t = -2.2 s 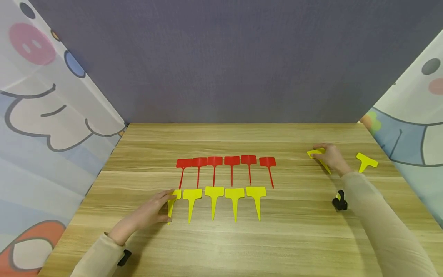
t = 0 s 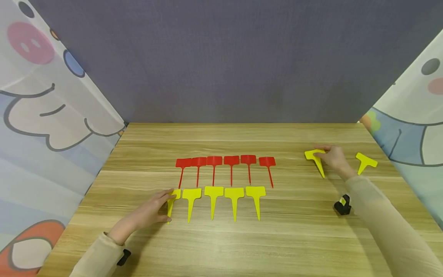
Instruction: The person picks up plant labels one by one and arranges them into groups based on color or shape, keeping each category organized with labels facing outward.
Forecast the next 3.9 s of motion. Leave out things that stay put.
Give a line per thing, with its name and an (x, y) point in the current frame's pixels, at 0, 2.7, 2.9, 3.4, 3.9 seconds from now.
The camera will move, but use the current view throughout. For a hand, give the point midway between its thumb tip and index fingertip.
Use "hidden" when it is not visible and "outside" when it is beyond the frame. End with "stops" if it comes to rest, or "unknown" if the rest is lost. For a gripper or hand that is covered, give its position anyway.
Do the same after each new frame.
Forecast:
yellow T-shaped plant label: (316, 158) (282, 188) (282, 189) (280, 193) (279, 195)
right hand: (318, 151) (288, 182) (286, 183) (284, 187) (283, 190)

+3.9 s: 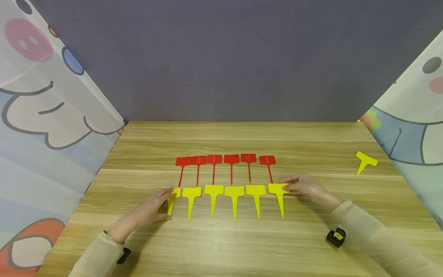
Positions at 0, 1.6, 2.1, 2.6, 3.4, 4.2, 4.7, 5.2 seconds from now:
right hand: (283, 189) (280, 192) (280, 193) (283, 187) (301, 175) (325, 163) (339, 160) (353, 156)

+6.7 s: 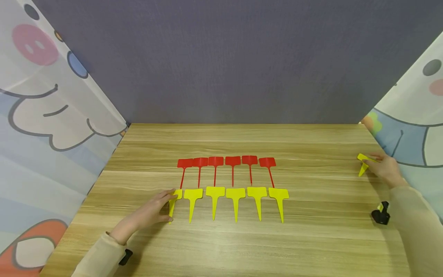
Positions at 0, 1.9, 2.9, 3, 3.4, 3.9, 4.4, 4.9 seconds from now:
yellow T-shaped plant label: (365, 163) hidden (365, 162) (364, 161) (359, 160) (350, 161) (339, 163) (329, 165)

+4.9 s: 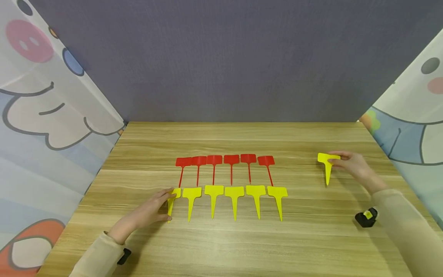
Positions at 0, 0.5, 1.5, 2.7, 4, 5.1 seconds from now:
yellow T-shaped plant label: (328, 164) (319, 170) (307, 183) (304, 192) (302, 194) hidden
right hand: (333, 158) (321, 164) (310, 177) (305, 187) (303, 190) unknown

